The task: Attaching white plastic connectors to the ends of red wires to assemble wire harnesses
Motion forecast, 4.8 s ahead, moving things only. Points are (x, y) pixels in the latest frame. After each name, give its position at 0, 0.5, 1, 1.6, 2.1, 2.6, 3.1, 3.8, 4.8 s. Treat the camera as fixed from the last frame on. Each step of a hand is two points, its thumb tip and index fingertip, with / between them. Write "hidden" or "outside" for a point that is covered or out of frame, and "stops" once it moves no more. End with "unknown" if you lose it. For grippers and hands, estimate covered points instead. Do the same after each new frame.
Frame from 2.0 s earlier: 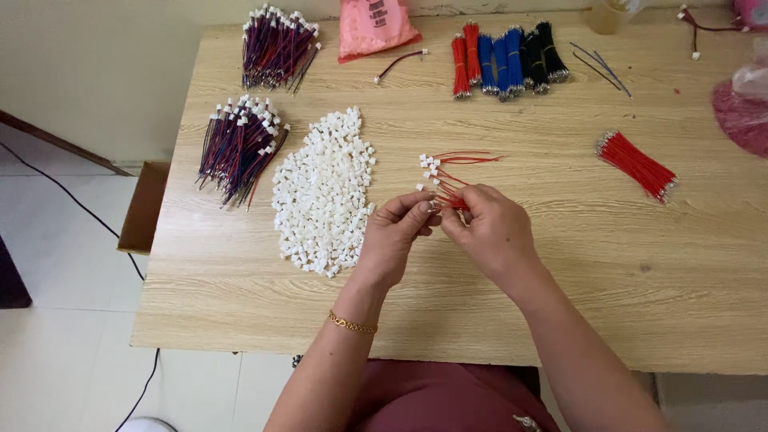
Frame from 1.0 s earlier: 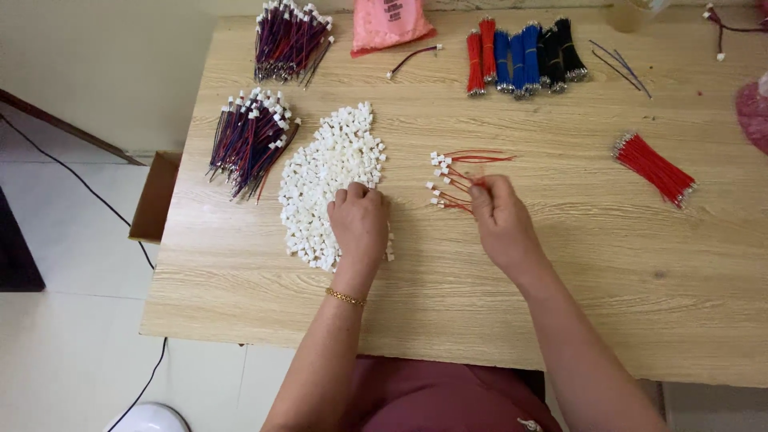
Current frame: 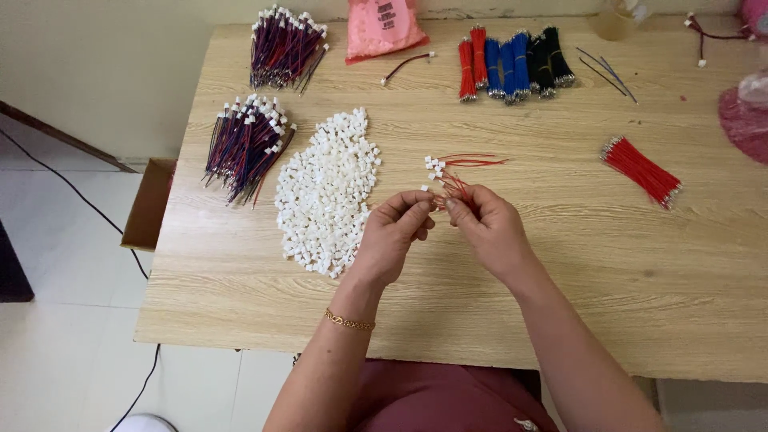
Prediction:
bunch of red wires: (457, 191) (465, 197) (465, 198) (459, 207) (456, 202) (479, 180) (450, 203) (447, 205) (444, 212)
white plastic connector: hidden (427, 199) (430, 200) (431, 206) (434, 209) (437, 212) (437, 212) (437, 212) hidden
left hand: (428, 203)/(431, 198) (418, 199)/(427, 191) (420, 202)/(429, 191) (423, 207)/(431, 198) (429, 205)/(434, 198) (386, 239)/(383, 221) (388, 230)/(388, 231) (390, 269)/(389, 255) (427, 222)/(428, 217)
right hand: (449, 200)/(448, 201) (449, 207)/(449, 204) (445, 207)/(448, 203) (448, 210)/(453, 206) (461, 200)/(460, 204) (477, 187)/(476, 193) (446, 209)/(445, 212) (446, 209)/(445, 215) (438, 221)/(435, 221)

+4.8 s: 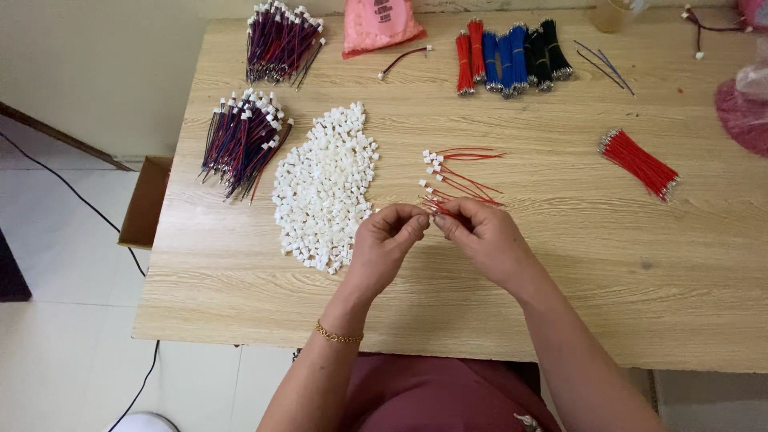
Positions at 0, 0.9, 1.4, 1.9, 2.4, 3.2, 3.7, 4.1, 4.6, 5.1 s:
bunch of red wires: (442, 208) (457, 208) (452, 206) (450, 210) (449, 204) (445, 199) (443, 205) (443, 209) (442, 212) (455, 207)
left hand: (425, 218)/(425, 213) (413, 204)/(419, 198) (415, 204)/(423, 199) (422, 211)/(422, 210) (401, 210)/(399, 200) (386, 213)/(387, 209) (395, 190)/(397, 177) (434, 194)/(440, 182) (430, 214)/(430, 206) (424, 211)/(429, 206)
right hand: (436, 217)/(433, 216) (439, 216)/(442, 213) (440, 215)/(445, 214) (441, 217)/(445, 215) (442, 210)/(448, 205) (449, 207)/(447, 210) (441, 213)/(437, 219) (432, 238)/(427, 243) (440, 219)/(434, 223) (442, 216)/(442, 214)

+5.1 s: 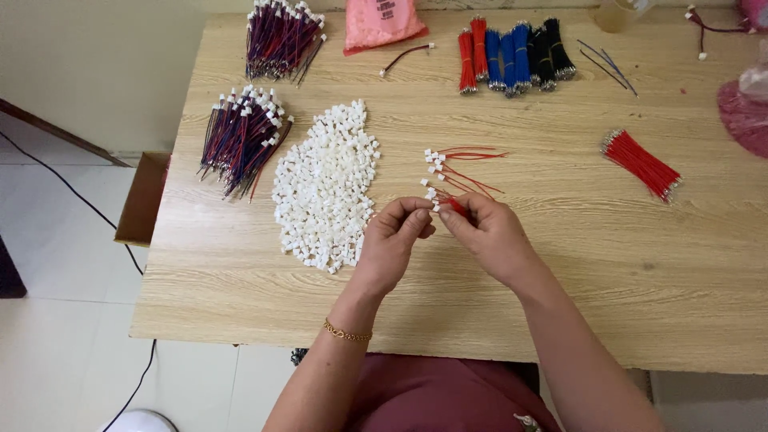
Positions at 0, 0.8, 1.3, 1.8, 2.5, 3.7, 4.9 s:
bunch of red wires: (456, 206) (457, 208) (454, 209) (459, 188) (442, 203) (457, 204) (452, 212)
left hand: (425, 210)/(430, 205) (419, 211)/(427, 198) (430, 214)/(436, 202) (385, 228)/(382, 212) (421, 211)/(424, 202) (426, 212)/(433, 199) (429, 214)/(431, 205)
right hand: (443, 216)/(443, 214) (442, 214)/(443, 215) (443, 215)/(451, 216) (457, 190)/(457, 191) (441, 212)/(441, 213) (446, 212)/(447, 213) (439, 214)/(447, 214)

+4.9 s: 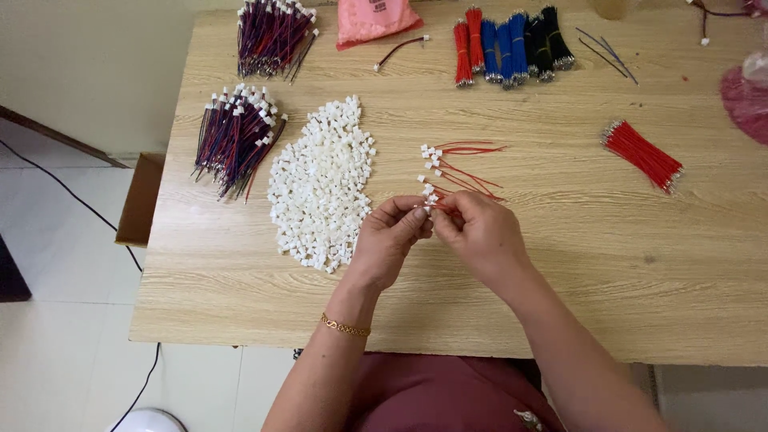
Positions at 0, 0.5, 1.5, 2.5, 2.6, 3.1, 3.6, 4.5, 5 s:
white plastic connector: hidden hidden (410, 206) (421, 209) (422, 210) (426, 214) (429, 209) (425, 199) (425, 199)
left hand: (423, 211)/(425, 202) (406, 203)/(402, 184) (417, 211)/(414, 194) (417, 212)/(422, 201) (416, 212)/(423, 201) (418, 215)/(425, 204) (420, 209)/(424, 197) (376, 236)/(371, 223) (369, 229)/(367, 233)
right hand: (433, 212)/(442, 211) (439, 201)/(441, 204) (442, 210)/(440, 204) (437, 211)/(441, 210) (436, 212)/(440, 211) (435, 217)/(439, 215) (439, 214)/(438, 206) (444, 166)/(448, 167) (437, 214)/(436, 214)

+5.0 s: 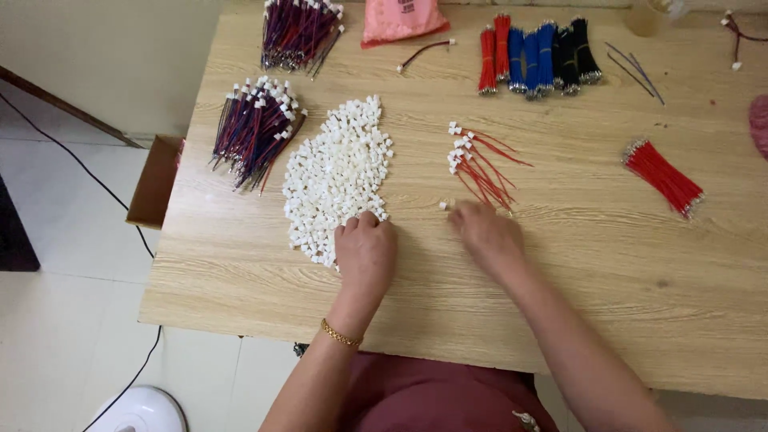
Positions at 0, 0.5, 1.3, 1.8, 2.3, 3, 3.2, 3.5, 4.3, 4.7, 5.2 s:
white plastic connector: hidden hidden hidden (430, 222) (433, 220) (435, 227) (439, 231) (436, 229) (446, 179) stops
red wire: hidden (455, 199) (452, 219) (458, 214) (462, 216) (462, 229) (462, 232) (454, 235) (462, 189) (465, 197) (465, 197)
left hand: (386, 232)/(383, 235) (418, 229)/(420, 219) (441, 224)/(438, 219) (435, 231)/(435, 212) (432, 228)/(432, 213) (431, 231)/(439, 216) (433, 233)/(440, 219) (432, 233)/(438, 221) (394, 216)/(391, 211) (415, 213)/(414, 201) (432, 226)/(432, 214)
right hand: (455, 222)/(454, 222) (453, 201)/(450, 212) (452, 222)/(448, 232) (453, 222)/(450, 219) (457, 226)/(455, 228) (456, 241)/(459, 238) (455, 241)/(460, 239) (446, 236)/(450, 235) (460, 203)/(456, 184) (448, 220)/(451, 216) (442, 232)/(445, 225)

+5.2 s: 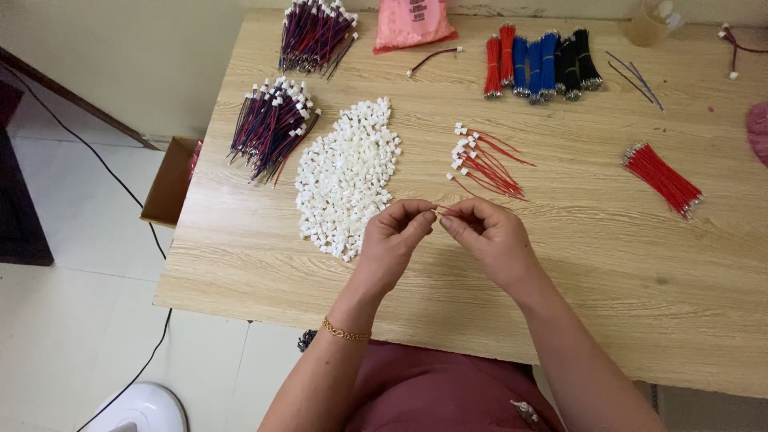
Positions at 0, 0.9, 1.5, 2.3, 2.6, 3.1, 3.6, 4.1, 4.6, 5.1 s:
white plastic connector: hidden (434, 215) (440, 195) (450, 183) stops
red wire: (446, 209) (448, 214) (452, 196) (464, 192) stops
red wire: hidden hidden hidden (446, 205) (448, 207) (449, 211) (446, 211) (445, 215) (445, 221) (441, 227)
left hand: (434, 215)/(434, 204) (429, 215)/(435, 204) (393, 197)/(396, 175) (394, 211)/(397, 212) (385, 208)/(392, 202) (411, 230)/(411, 225) (429, 213)/(428, 205) (426, 213)/(425, 198) (421, 210)/(426, 200) (420, 222)/(427, 207)
right hand: (443, 221)/(446, 215) (448, 226)/(453, 230) (453, 197)/(453, 197) (446, 216)/(440, 203) (451, 212)/(450, 207) (452, 216)/(452, 213) (449, 218)/(449, 214) (450, 220)/(448, 214) (448, 224)/(449, 222) (443, 227)/(443, 231)

